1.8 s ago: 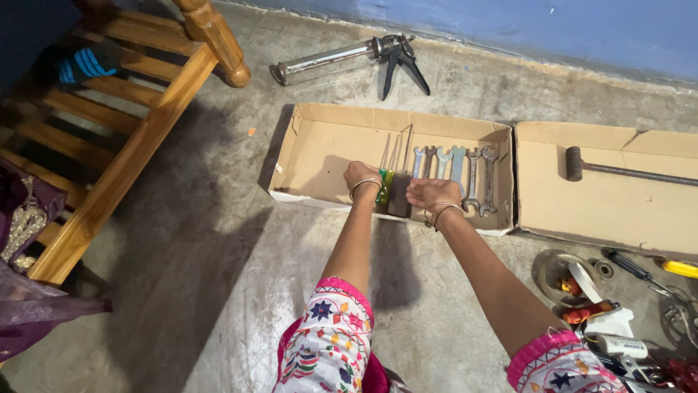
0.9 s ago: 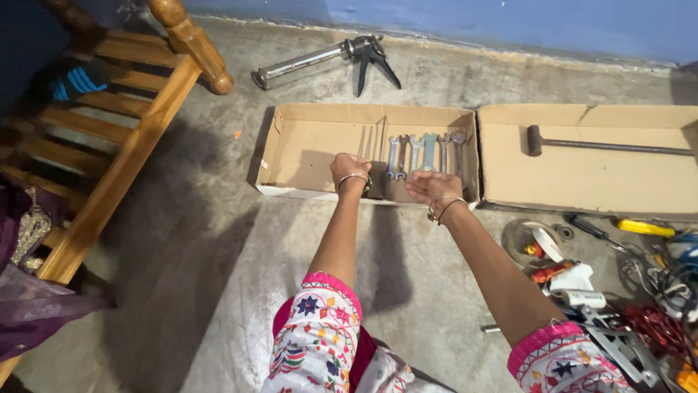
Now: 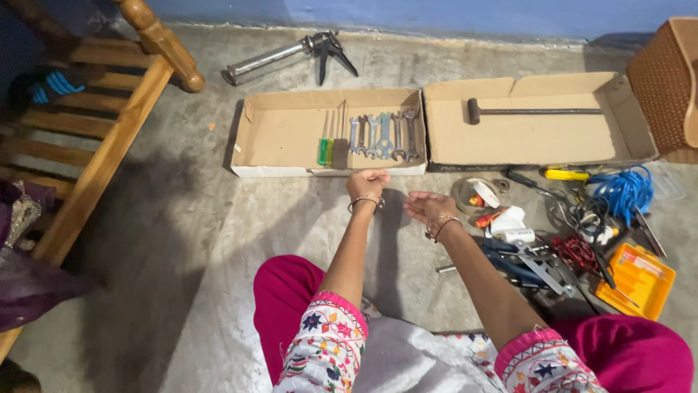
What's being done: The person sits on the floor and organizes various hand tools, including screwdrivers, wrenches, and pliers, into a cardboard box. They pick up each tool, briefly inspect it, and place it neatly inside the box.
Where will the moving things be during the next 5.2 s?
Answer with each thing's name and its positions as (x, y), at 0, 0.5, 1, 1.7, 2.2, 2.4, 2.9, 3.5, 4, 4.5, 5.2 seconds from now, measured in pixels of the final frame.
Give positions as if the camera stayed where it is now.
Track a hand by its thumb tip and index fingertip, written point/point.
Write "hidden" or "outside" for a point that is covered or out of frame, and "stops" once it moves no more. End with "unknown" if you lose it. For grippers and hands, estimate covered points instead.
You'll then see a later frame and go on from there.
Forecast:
dark metal pincers: hidden hidden hidden hidden hidden hidden hidden (513, 244) (512, 231) (493, 224) (444, 209)
left hand: (385, 179)/(383, 173) (430, 207)/(427, 201) (458, 231)/(461, 224) (482, 250)/(488, 239) (486, 257)/(489, 247) (507, 260)/(504, 248) (513, 256)/(509, 251) (503, 249)/(498, 238) (501, 248)/(497, 246) (488, 238)/(485, 237) (456, 220)/(436, 221)
right hand: (420, 198)/(413, 196) (449, 222)/(446, 216) (477, 232)/(474, 223) (538, 248)/(535, 241) (575, 265)/(572, 255) (586, 273)/(580, 270) (574, 291)/(580, 288) (571, 272)/(574, 269) (511, 253)/(514, 248) (496, 240)/(499, 232) (534, 202)/(528, 192)

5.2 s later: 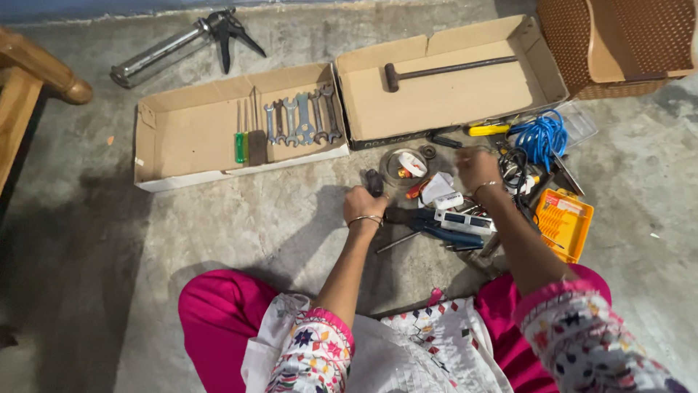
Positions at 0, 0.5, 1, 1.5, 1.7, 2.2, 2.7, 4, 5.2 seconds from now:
black-handled screwdriver: (449, 143) (447, 143) (450, 155) (447, 155) (444, 167) (444, 170) (423, 180) (396, 182) (402, 193)
left hand: (388, 194)/(369, 198) (387, 193)/(367, 193) (406, 189)/(393, 188) (426, 183)/(429, 171) (432, 177)/(437, 153) (431, 178)/(435, 166) (419, 188)/(416, 177) (386, 175)/(384, 170) (356, 176)/(359, 174)
right hand: (462, 161)/(456, 152) (466, 159)/(455, 141) (462, 164)/(455, 151) (461, 162)/(454, 153) (458, 170)/(448, 159) (454, 172)/(447, 161) (448, 169)/(450, 162) (398, 194)/(401, 182) (411, 176)/(415, 207)

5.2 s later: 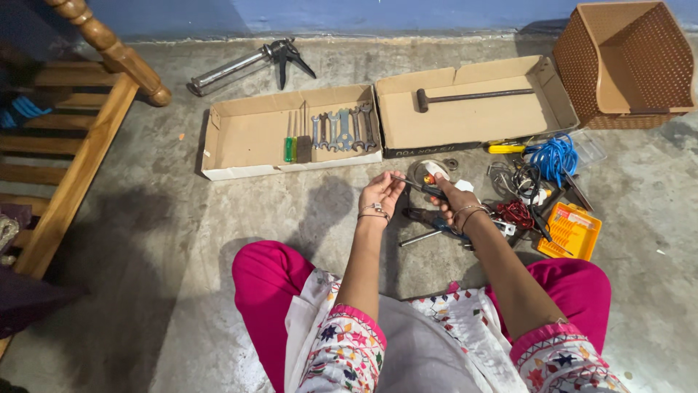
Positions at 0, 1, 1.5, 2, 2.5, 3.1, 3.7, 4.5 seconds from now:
black-handled screwdriver: (426, 189) (418, 189) (409, 187) (406, 191) (395, 199) (391, 195) (380, 196) (364, 225)
left hand: (386, 175)/(389, 174) (379, 182)/(375, 180) (372, 172)/(374, 170) (372, 169)/(374, 169) (383, 183)/(376, 171) (380, 183)/(369, 166) (366, 183)/(351, 168) (344, 196)/(341, 194)
right hand: (435, 174)/(437, 201) (429, 195)/(428, 183) (427, 186)/(424, 187) (418, 183)/(414, 208) (407, 206)/(403, 198) (405, 205)/(403, 197) (394, 203)/(388, 198) (378, 215)/(375, 209)

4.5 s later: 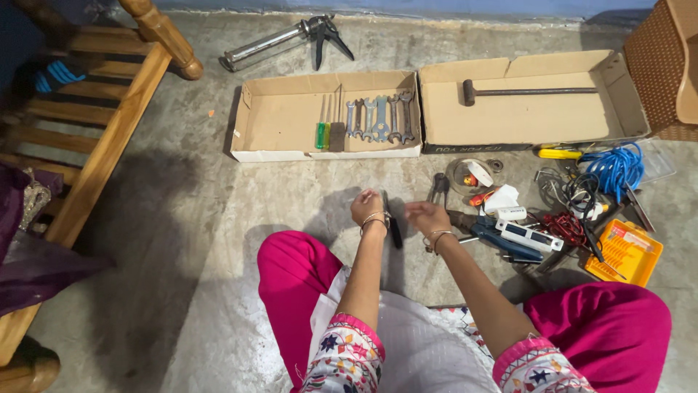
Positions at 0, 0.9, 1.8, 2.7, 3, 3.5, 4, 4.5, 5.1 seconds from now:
black-handled screwdriver: (393, 224) (383, 196) (360, 156) (336, 128) (326, 123) (319, 117) (318, 119) stops
left hand: (374, 192)/(371, 188) (383, 185)/(382, 179) (357, 141)/(356, 135) (332, 123)/(332, 119) (325, 119)/(324, 120) (322, 114)/(316, 118) (320, 119)/(314, 122) stops
right hand: (409, 214)/(406, 208) (385, 203)/(386, 190) (357, 152)/(359, 142) (335, 126)/(337, 118) (325, 124)/(329, 117) (318, 122)/(322, 116) (328, 128)/(326, 119) stops

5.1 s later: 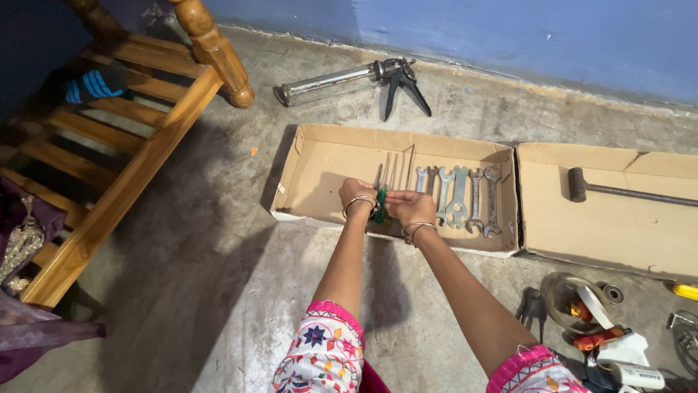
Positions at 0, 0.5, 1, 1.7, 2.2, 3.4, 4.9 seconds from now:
white cylindrical capacitor: (638, 377) (638, 377) (638, 377) (638, 377) (638, 377) hidden outside
left hand: (373, 191)/(371, 188) (376, 193)/(370, 189) (374, 191)/(370, 191) (384, 205)/(380, 194) (433, 265)/(443, 256) (607, 349)/(621, 342) (690, 328)/(696, 321)
right hand: (387, 207)/(387, 197) (388, 208)/(388, 197) (391, 206)/(391, 195) (415, 221)/(415, 212) (459, 266)/(460, 254) (644, 367)/(644, 352) outside

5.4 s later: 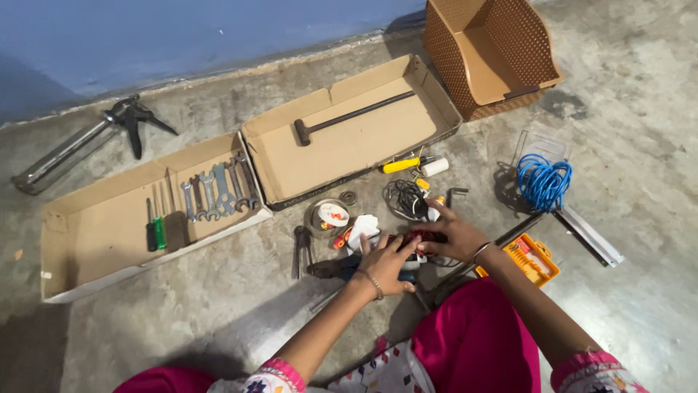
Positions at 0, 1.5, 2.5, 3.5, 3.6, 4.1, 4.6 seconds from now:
red-handled screwdriver: hidden (454, 219) (434, 208) (396, 238) (393, 239) (369, 248) (366, 261)
red and black wire bundle: (425, 237) (471, 208) stops
left hand: (412, 292)/(417, 237) (354, 265)/(364, 253) (440, 236)/(453, 217) (385, 238)/(391, 232) (382, 240)/(388, 233) (365, 261)/(368, 243) (358, 270)/(361, 261)
right hand: (427, 245)/(419, 222) (487, 212)/(484, 204) (467, 236)/(458, 226) (449, 233)/(448, 226) (447, 229)/(446, 222) (425, 224)/(425, 219) (393, 227)/(393, 216)

